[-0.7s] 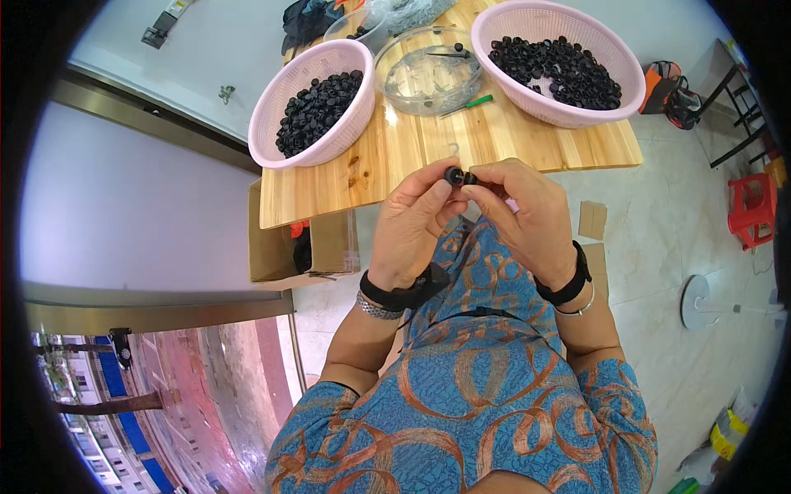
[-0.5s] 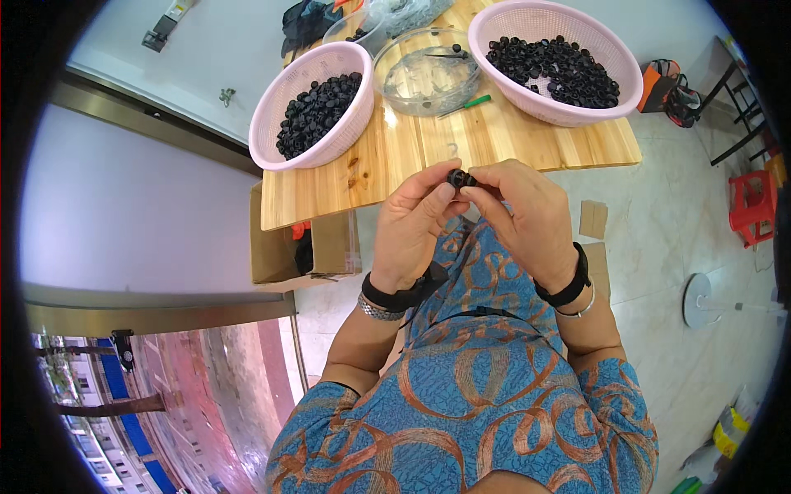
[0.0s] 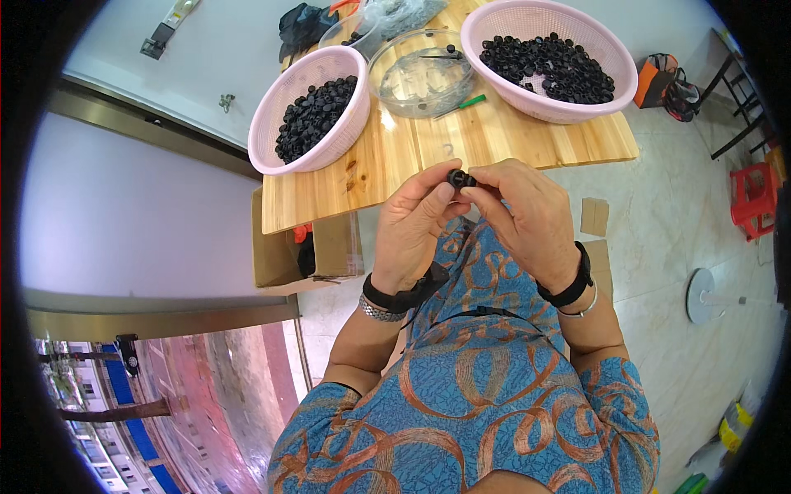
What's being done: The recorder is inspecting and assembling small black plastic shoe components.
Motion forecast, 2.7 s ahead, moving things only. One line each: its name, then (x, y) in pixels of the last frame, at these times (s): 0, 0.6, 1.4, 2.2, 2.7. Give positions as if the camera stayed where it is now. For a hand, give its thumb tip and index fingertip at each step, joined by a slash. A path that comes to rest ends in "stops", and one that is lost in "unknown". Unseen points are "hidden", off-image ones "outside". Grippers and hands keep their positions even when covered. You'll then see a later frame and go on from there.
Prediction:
round black plastic housing: (455, 179) (460, 181) (458, 198) stops
right hand: (477, 193)/(485, 180) (477, 196)/(486, 184) (467, 211)/(480, 196) (464, 225)/(476, 208) (460, 223)/(476, 198)

